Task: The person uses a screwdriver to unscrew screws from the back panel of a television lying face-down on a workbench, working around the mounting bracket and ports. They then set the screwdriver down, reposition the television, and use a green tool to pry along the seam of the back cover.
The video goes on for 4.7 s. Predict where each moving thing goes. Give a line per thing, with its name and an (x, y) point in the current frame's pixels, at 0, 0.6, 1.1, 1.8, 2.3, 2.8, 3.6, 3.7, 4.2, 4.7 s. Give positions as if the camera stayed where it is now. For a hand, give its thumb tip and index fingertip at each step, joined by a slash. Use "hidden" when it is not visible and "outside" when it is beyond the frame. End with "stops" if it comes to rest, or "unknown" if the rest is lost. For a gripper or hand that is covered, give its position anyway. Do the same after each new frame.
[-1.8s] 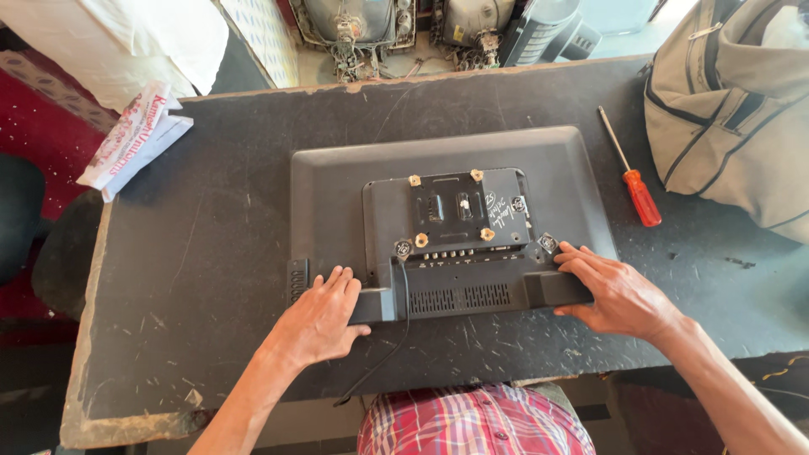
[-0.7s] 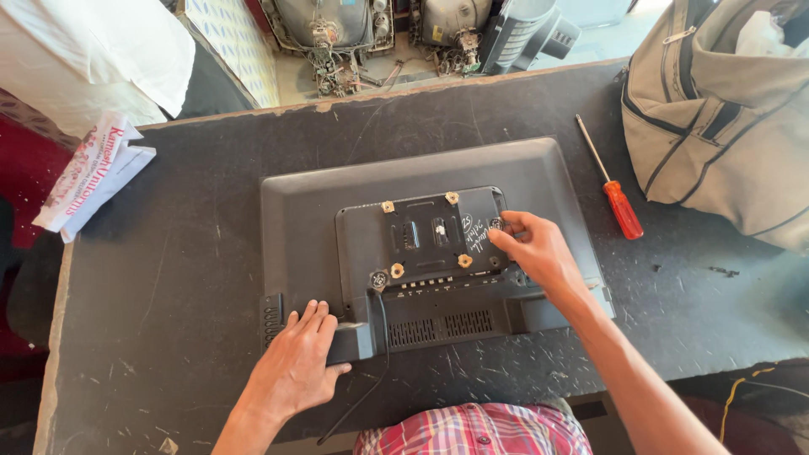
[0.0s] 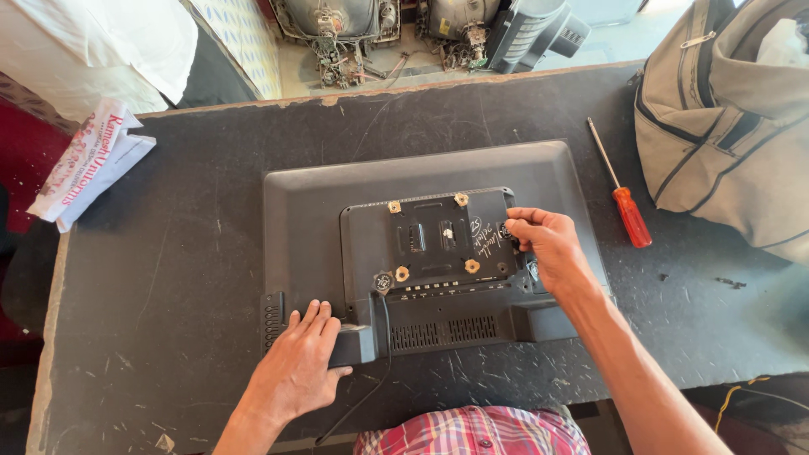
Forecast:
red-handled screwdriver: (621, 193) (621, 193) (621, 193) (621, 193) (621, 193) (621, 193) (633, 181) (623, 175) (388, 270) (375, 259)
left hand: (346, 374)/(334, 321) (344, 372)/(338, 320) (352, 366)/(344, 321) (353, 357)/(349, 317) (358, 355)/(353, 314) (398, 298)/(400, 270) (382, 288)/(384, 282) (375, 279)/(379, 265) (407, 271)/(412, 245) (401, 263)/(409, 247)
right hand: (510, 223)/(507, 217) (469, 266)/(481, 179) (447, 292)/(405, 200) (405, 292)/(398, 278) (413, 252)/(414, 252) (496, 220)/(487, 213) (648, 201)/(658, 199) (642, 195)/(663, 194) (401, 234)/(410, 178) (383, 227)/(388, 169)

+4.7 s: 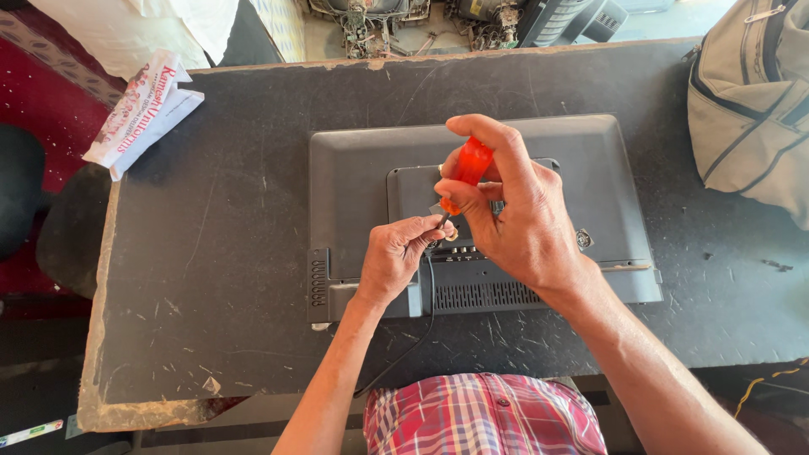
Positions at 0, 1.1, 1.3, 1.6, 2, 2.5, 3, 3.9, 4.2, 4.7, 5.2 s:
red-handled screwdriver: (454, 200) (455, 210) (454, 210) (451, 207) (450, 201) (443, 212) (440, 197) (445, 195) (449, 205) (441, 205) (458, 198)
left hand: (438, 232)/(448, 216) (439, 233)/(447, 217) (443, 236)/(451, 218) (442, 233)/(449, 216) (439, 233)/(446, 219) (445, 232)/(452, 222) (448, 222)/(453, 212) (454, 223)/(453, 211) (455, 219)/(453, 206) (460, 226)/(456, 203) (427, 239)/(435, 208)
right hand: (442, 183)/(456, 121) (442, 192)/(459, 134) (444, 191)/(463, 134) (440, 192)/(456, 136) (428, 204)/(453, 143) (443, 214)/(418, 171) (432, 205)/(422, 138) (426, 200)/(410, 138) (427, 199)/(416, 134) (427, 194)/(414, 132) (452, 180)/(437, 113)

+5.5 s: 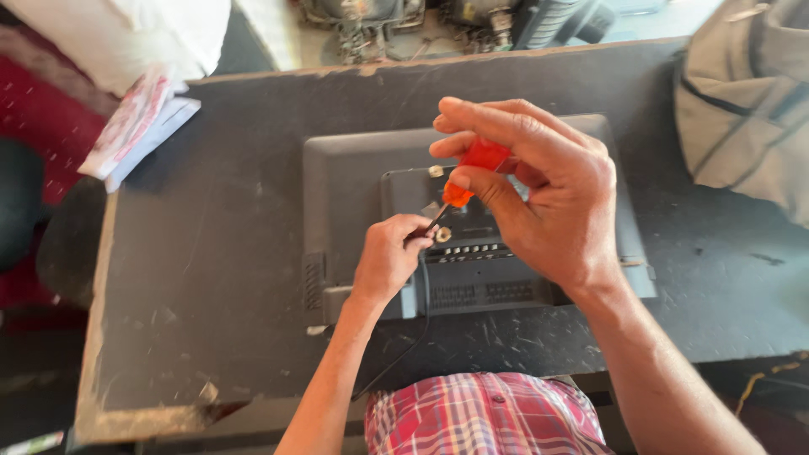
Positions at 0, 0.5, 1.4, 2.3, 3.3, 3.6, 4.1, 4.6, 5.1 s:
red-handled screwdriver: (458, 192) outside outside (710, 249) (706, 233) stops
left hand: (427, 238)/(431, 223) (532, 245)/(531, 240) (687, 263)/(653, 210) (390, 311)/(363, 237) (350, 342)/(345, 294) (349, 345)/(344, 297) (344, 344)/(349, 300) (350, 337)/(352, 299) (359, 336)/(353, 291)
right hand: (449, 169)/(442, 96) outside outside (674, 284)/(684, 284) (596, 319)/(602, 276) (594, 321)/(605, 276) (607, 322)/(612, 277) (609, 323)/(612, 279) (602, 313)/(610, 268)

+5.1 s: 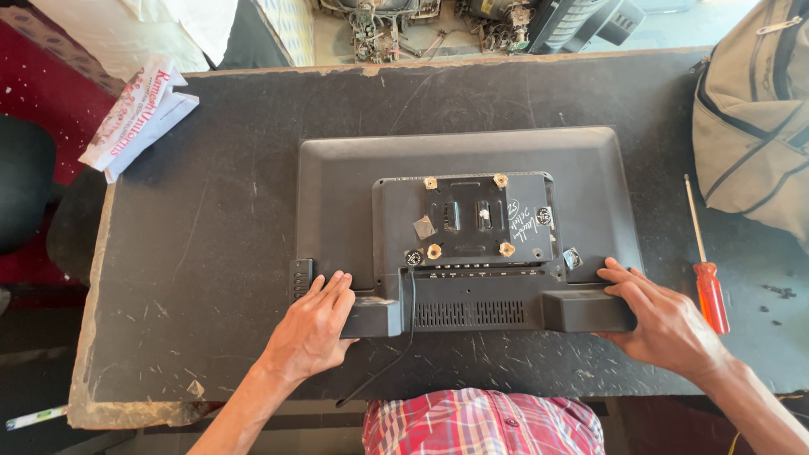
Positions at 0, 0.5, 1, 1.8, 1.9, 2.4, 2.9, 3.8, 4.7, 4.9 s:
black flat-screen television: (465, 231) (466, 228) (469, 225) (472, 223) (467, 222) (453, 246) (451, 253) (463, 238) (462, 255) (462, 246)
left hand: (351, 338)/(347, 293) (348, 334)/(349, 279) (360, 324)/(350, 273) (353, 304)/(344, 250) (352, 311)/(342, 257) (347, 348)/(339, 296) (349, 355)/(341, 303) (368, 331)/(372, 279) (344, 356)/(335, 306) (328, 349)/(319, 299)
right hand: (600, 330)/(611, 286) (593, 323)/(608, 273) (589, 312)/(601, 254) (608, 297)/(618, 248) (599, 306)/(611, 258) (577, 339)/(602, 288) (487, 271)/(506, 192) (422, 205)/(467, 181) (525, 329)/(550, 271) (582, 351)/(610, 289)

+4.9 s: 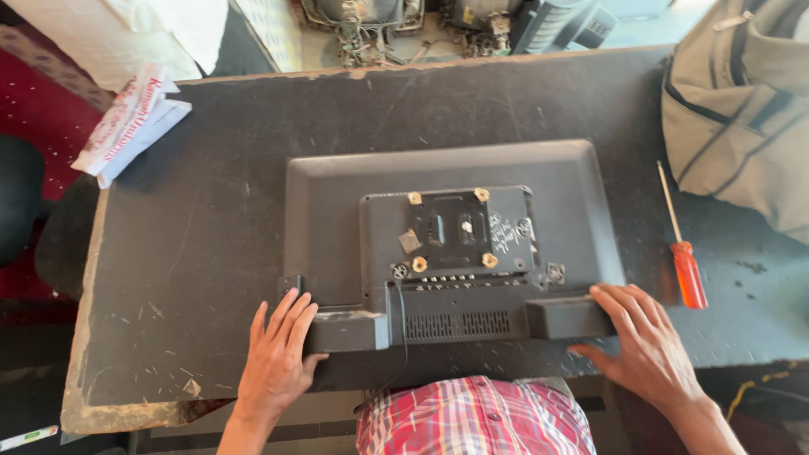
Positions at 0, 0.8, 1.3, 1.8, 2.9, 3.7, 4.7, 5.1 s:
black flat-screen television: (451, 248) (455, 268) (458, 335) (444, 221) (466, 201) (441, 141) (431, 182) (432, 195)
left hand: (323, 355)/(312, 306) (297, 393)/(290, 327) (228, 452)/(236, 353) (199, 234)/(217, 209) (214, 201)/(216, 208) (533, 153)/(469, 99) (488, 195)/(432, 150) (487, 212)/(429, 164)
right hand: (572, 347)/(596, 285) (616, 354)/(631, 289) (683, 413)/(685, 317) (669, 205)/(669, 131) (658, 164)/(662, 136) (594, 102)/(626, 97) (490, 211)/(480, 194) (488, 253)/(468, 225)

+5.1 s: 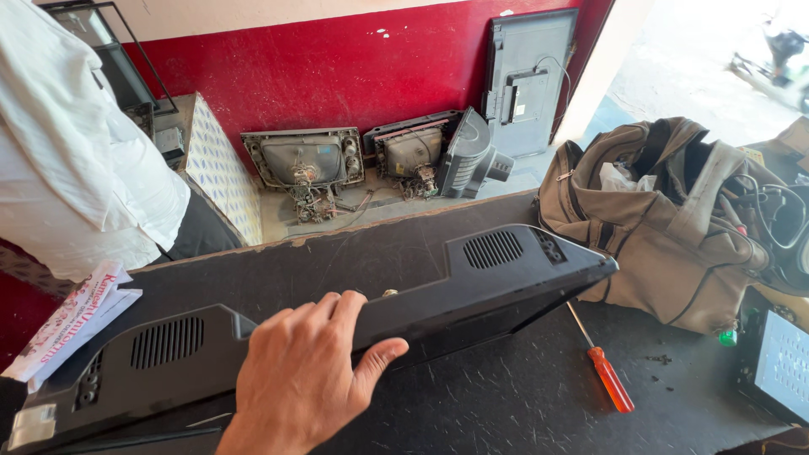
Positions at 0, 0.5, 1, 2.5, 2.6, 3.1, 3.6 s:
black flat-screen television: (360, 335) (368, 340) (357, 330) (369, 341) (371, 349) stops
green tester screwdriver: hidden (575, 206) (549, 232) (518, 277) (519, 279) (508, 284) (519, 396)
left hand: (407, 343)/(357, 307) (417, 361)/(358, 316) (480, 255)/(437, 303) (400, 386)/(349, 311) (392, 394)/(342, 319) (395, 397)/(344, 325) (394, 388)/(343, 318)
right hand: (401, 383)/(390, 358) (522, 229)/(534, 211) (504, 250)/(519, 245) (511, 266)/(518, 238) (510, 268)/(516, 238) (495, 293)/(517, 241) (495, 391)/(480, 344)

